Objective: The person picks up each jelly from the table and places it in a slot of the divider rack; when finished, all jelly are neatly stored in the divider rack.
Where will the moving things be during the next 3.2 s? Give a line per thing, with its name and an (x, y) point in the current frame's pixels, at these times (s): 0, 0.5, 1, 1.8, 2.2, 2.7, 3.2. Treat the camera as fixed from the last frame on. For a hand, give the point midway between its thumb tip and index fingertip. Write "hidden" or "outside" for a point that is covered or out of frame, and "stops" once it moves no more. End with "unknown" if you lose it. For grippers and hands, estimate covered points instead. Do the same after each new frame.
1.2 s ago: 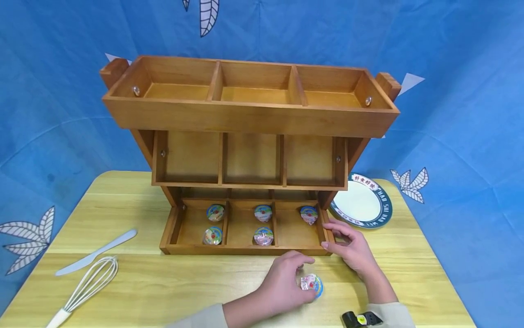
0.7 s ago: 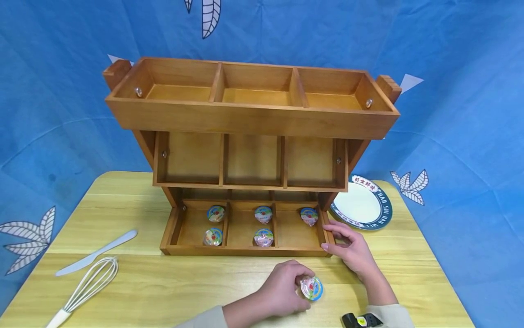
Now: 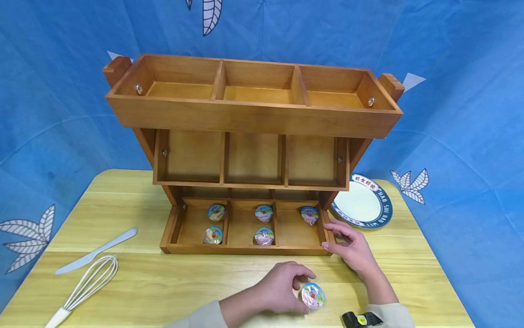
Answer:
small jelly cup with colorful lid: (312, 296) (311, 295) (308, 276) (310, 228) (312, 232) stops
left hand: (313, 293) (317, 296) (313, 278) (317, 228) (317, 230) stops

